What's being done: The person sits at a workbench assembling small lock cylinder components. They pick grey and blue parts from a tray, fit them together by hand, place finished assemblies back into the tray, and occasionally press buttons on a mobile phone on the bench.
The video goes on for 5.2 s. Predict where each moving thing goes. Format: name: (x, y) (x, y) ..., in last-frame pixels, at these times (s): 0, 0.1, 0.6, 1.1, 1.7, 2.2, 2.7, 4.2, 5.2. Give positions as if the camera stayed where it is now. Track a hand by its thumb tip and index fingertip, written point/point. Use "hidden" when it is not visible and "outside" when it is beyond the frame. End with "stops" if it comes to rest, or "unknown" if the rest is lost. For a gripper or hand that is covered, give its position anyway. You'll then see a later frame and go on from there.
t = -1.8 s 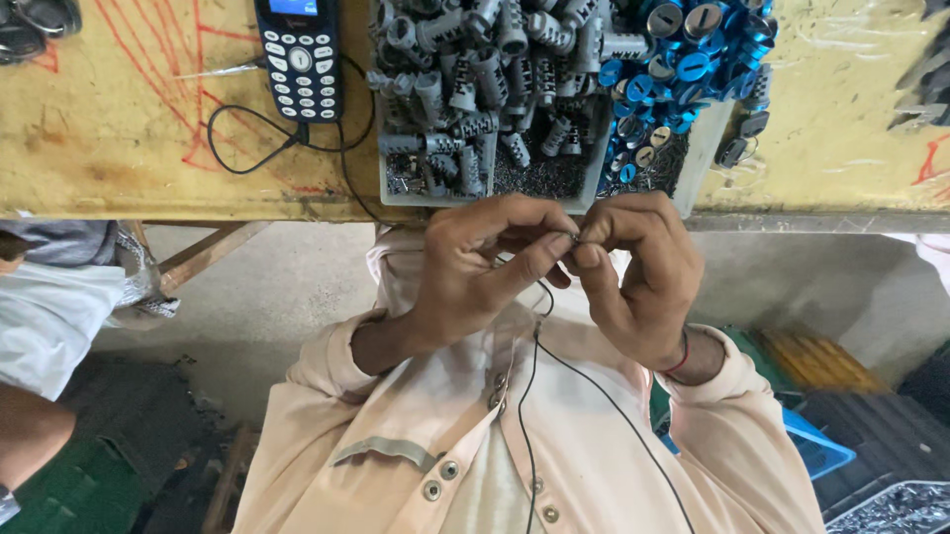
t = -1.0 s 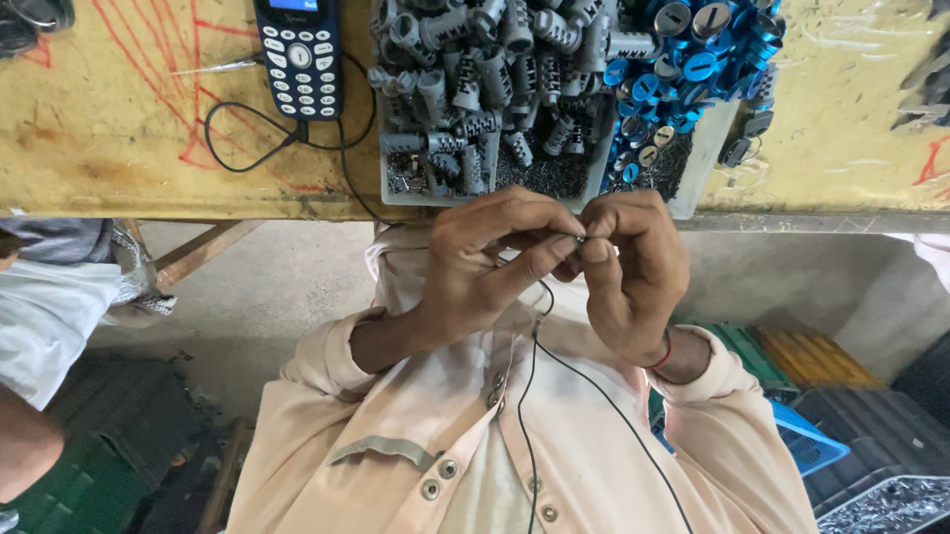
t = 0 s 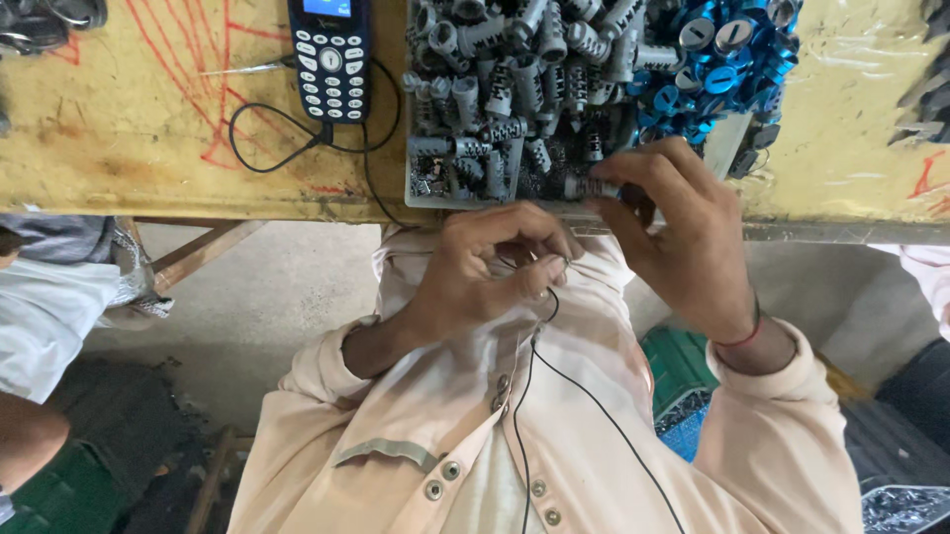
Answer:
grey slotted lock cylinder: (591, 187) (589, 206) (596, 239) (598, 261) (605, 258) (614, 251) (597, 261) (611, 273) hidden
black keys with grey lock cylinder: (762, 133) (762, 133) (762, 133) (762, 133) (762, 133) (762, 133) (762, 133) (623, 265) hidden
blue lock cap: hidden hidden hidden hidden hidden (697, 240) (606, 258) hidden hidden
left hand: (556, 265)/(562, 257) (557, 250)/(563, 244) (574, 256)/(570, 251) (585, 265)/(572, 257) (587, 279)/(602, 263) (579, 285)/(609, 260) (587, 285)/(595, 270) (609, 322)/(612, 280) (452, 223)/(463, 209)
right hand: (592, 200)/(601, 170) (592, 220)/(597, 187) (599, 248)/(606, 219) (619, 263)/(616, 251) (689, 171)/(697, 161) (696, 231)/(700, 218) (614, 268)/(623, 240) (606, 329)/(626, 248) (598, 210)/(599, 195)

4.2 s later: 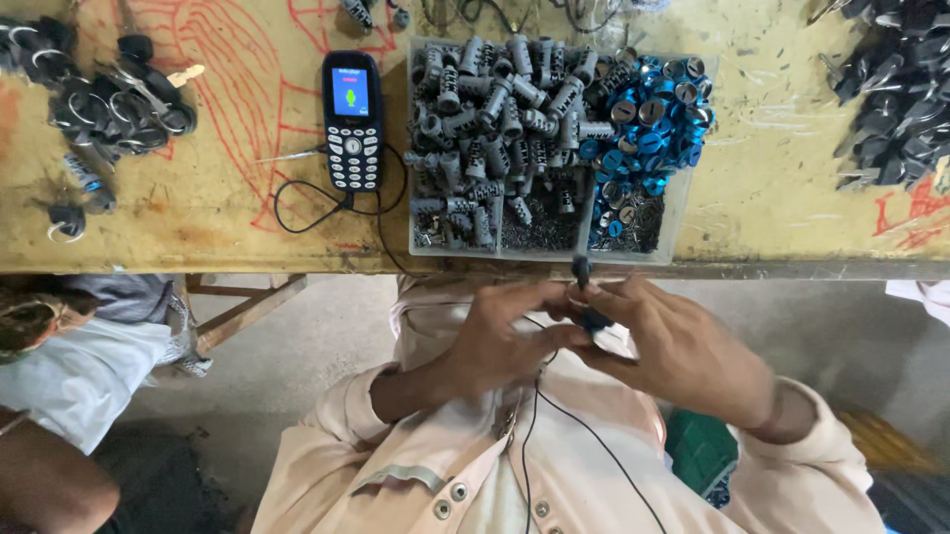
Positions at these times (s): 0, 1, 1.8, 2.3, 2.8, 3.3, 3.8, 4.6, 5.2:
left hand: (580, 349)/(580, 311) (442, 269)/(451, 257) (414, 258)/(416, 251) (411, 249)/(415, 246) (436, 262)/(434, 252) (427, 254)/(423, 240) (419, 254)/(411, 246) (417, 263)/(423, 245) (541, 294)/(543, 270)
right hand: (579, 357)/(584, 280) (568, 254)/(566, 240) (568, 240)/(576, 236) (559, 241)/(567, 236) (559, 241)/(565, 237) (557, 248)/(564, 243) (559, 248)/(564, 242) (563, 249)/(566, 245) (569, 277)/(569, 270)

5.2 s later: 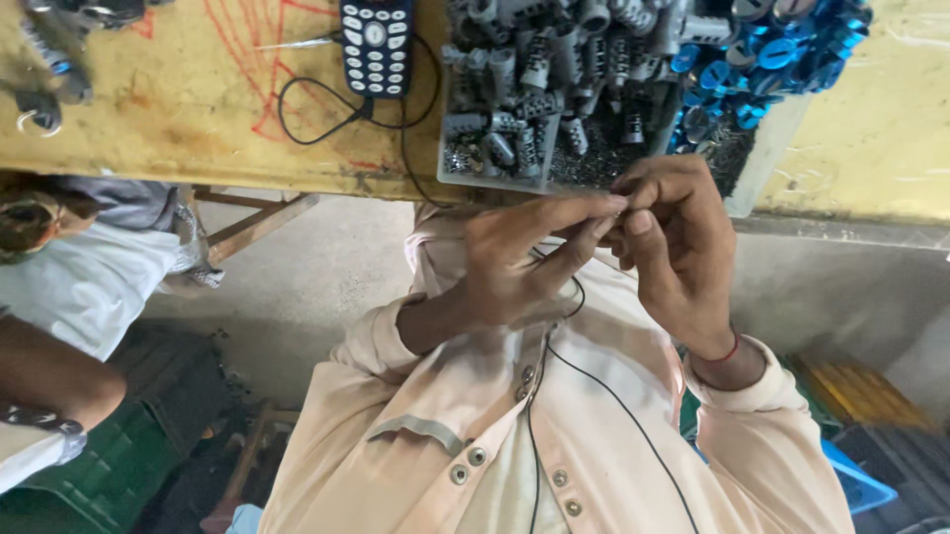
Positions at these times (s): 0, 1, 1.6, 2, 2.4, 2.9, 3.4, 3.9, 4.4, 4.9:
grey slotted lock cylinder: (573, 136) (573, 136) (573, 136) (573, 136) (573, 136) (573, 136) (566, 136) (611, 228) (621, 230) (632, 233)
left hand: (600, 229)/(608, 200) (602, 234)/(609, 221) (617, 244)/(624, 231) (621, 228)/(632, 215) (609, 239)/(616, 226) (579, 281)/(585, 276) (574, 257)/(578, 249) (593, 241)/(584, 241) (620, 270)/(619, 234) (625, 247)/(627, 222)
right hand: (635, 212)/(634, 202) (713, 197)/(727, 184) (733, 178)/(741, 177) (642, 239)/(663, 230) (625, 244)/(653, 227) (583, 156)/(596, 141) (578, 154)/(593, 133) (632, 230)/(618, 206) (646, 258)/(650, 209) (632, 265)/(654, 228)

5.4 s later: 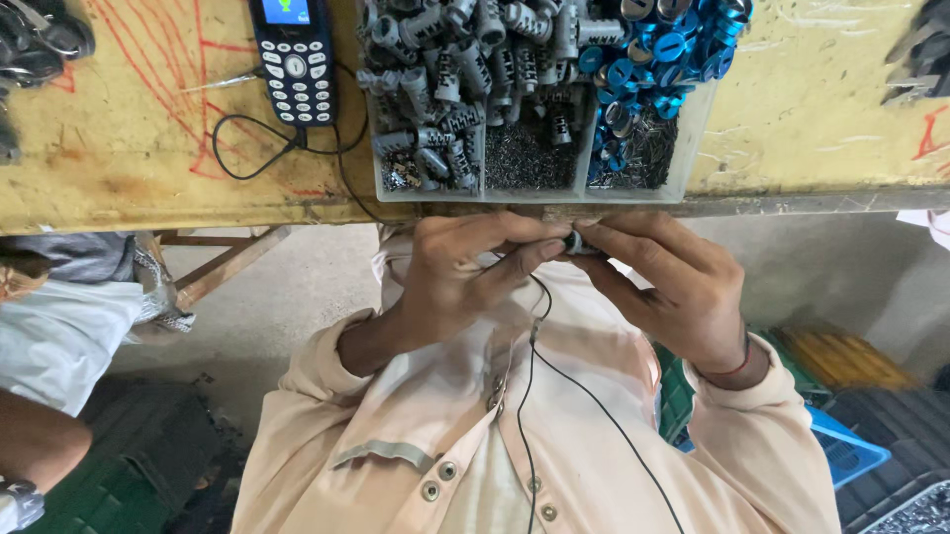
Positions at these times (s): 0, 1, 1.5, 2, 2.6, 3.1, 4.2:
grey slotted lock cylinder: (573, 242) (579, 234) (568, 245) (558, 246) (545, 253) (575, 254) (543, 250)
blue lock cap: hidden hidden hidden hidden hidden (596, 253) (556, 254)
left hand: (550, 254)/(555, 233) (535, 245)/(524, 233) (543, 253)/(537, 245) (548, 262)/(535, 248) (536, 268)/(542, 248) (561, 279)/(564, 267) (571, 270)/(575, 244)
right hand: (586, 254)/(590, 226) (581, 253)/(567, 209) (582, 237)/(570, 223) (599, 249)/(571, 239) (620, 189)/(623, 166) (624, 270)/(603, 241) (935, 39)/(933, 20)

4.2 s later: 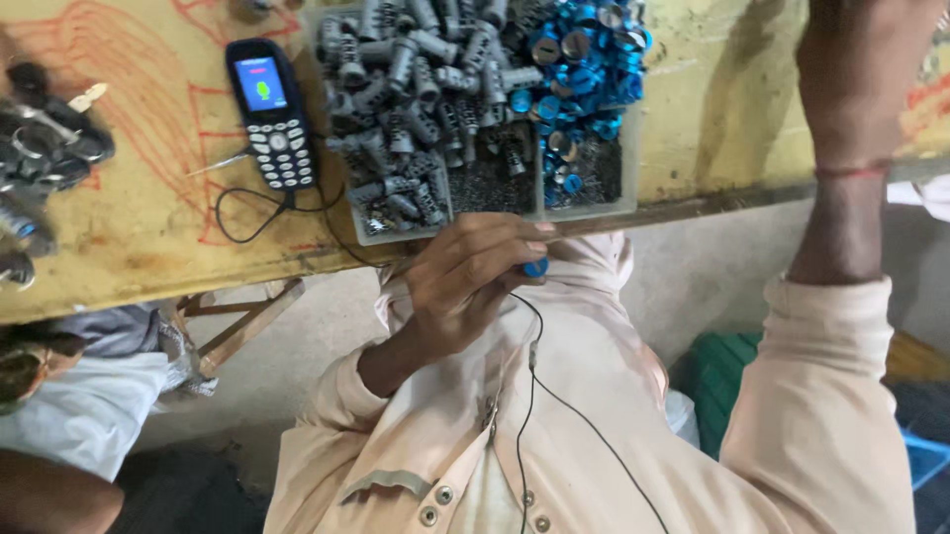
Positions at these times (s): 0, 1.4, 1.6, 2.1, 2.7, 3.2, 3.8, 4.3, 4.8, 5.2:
grey slotted lock cylinder: (522, 264) (704, 62) stops
blue lock cap: (536, 267) (702, 79) stops
left hand: (538, 273)/(531, 246) (386, 245)/(393, 219) (376, 244)/(380, 230) (365, 242)/(367, 237) (375, 229)/(373, 212) (369, 230)/(365, 206) (366, 237)/(369, 230) (415, 244)/(409, 225) (501, 214)/(506, 195) (502, 213)/(505, 193)
right hand: (841, 25)/(836, 10) (574, 194)/(572, 172) (531, 220)/(523, 204) (518, 209)/(516, 198) (511, 198)/(513, 190) (509, 202)/(510, 191) (517, 214)/(513, 203) (518, 213)/(515, 206) (538, 211)/(535, 210) (528, 210)/(528, 205)

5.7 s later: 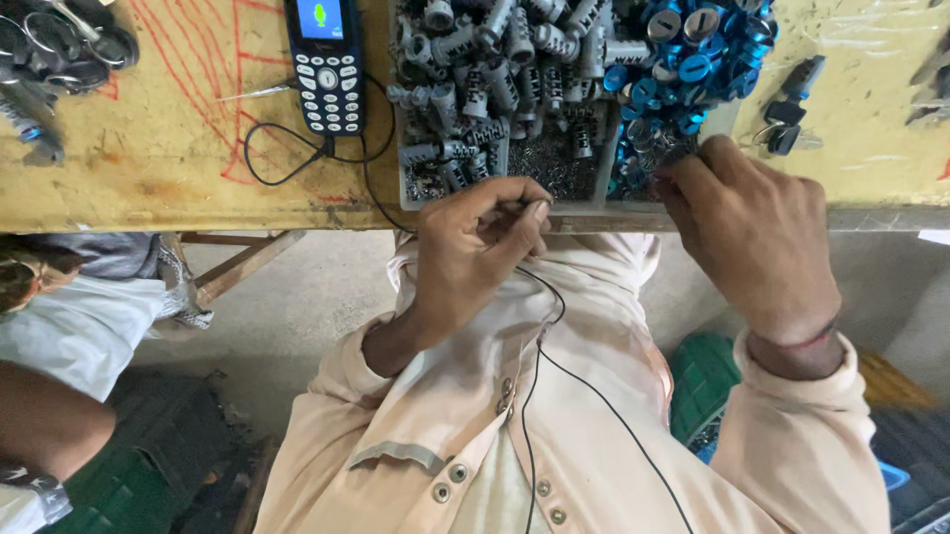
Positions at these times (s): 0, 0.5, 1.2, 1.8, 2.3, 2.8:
grey slotted lock cylinder: (582, 141) (582, 141) (582, 141) (582, 141) (582, 141) (602, 241)
left hand: (544, 211)/(547, 201) (574, 239)/(574, 226) (578, 254)/(583, 239) (565, 256)/(574, 242) (559, 286)/(566, 281) (565, 263)/(573, 262)
right hand: (644, 188)/(661, 177) (635, 227)/(646, 217) (597, 265)/(606, 256) (582, 256)/(605, 246) (593, 233)/(607, 213) (613, 248)/(609, 219)

